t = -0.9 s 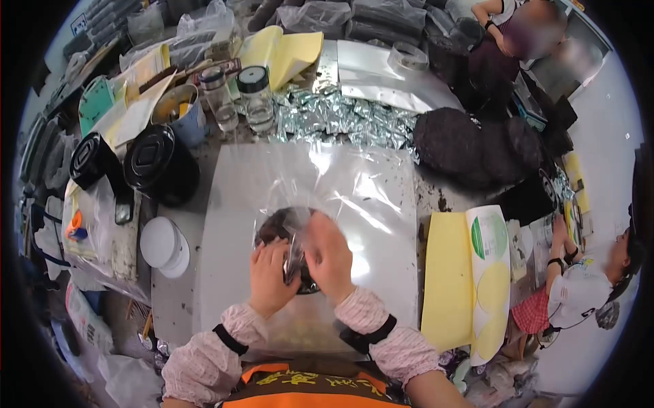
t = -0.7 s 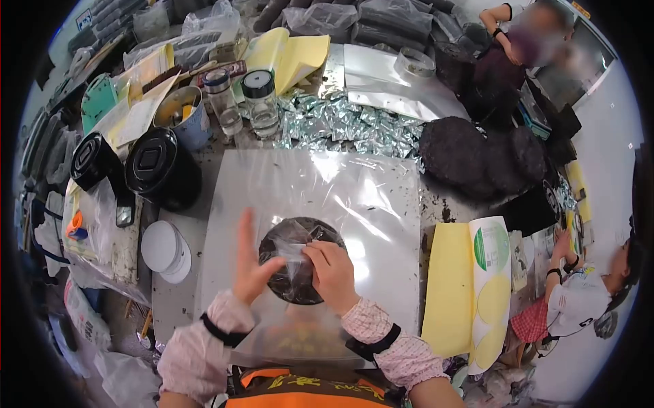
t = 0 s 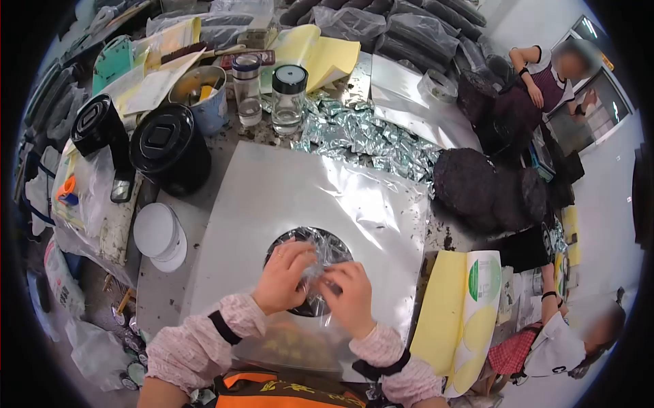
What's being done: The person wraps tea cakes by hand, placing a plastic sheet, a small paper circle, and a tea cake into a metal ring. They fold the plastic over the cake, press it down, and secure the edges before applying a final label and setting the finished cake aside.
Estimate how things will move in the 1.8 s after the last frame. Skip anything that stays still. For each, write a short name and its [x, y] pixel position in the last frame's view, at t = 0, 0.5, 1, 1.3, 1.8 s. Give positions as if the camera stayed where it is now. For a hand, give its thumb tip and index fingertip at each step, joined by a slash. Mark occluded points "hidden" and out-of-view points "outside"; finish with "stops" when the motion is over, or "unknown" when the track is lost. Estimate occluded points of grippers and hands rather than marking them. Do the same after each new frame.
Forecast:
small silver foil packet: hidden hidden hidden [402, 164] [324, 263]
left hand: [308, 283]/[318, 257] [310, 283]/[328, 253] [307, 283]/[334, 263] [310, 282]/[333, 263] [310, 286]/[322, 247]
right hand: [318, 281]/[324, 276] [415, 203]/[415, 203] [395, 173]/[409, 170] [395, 170]/[407, 162] [321, 269]/[331, 252]

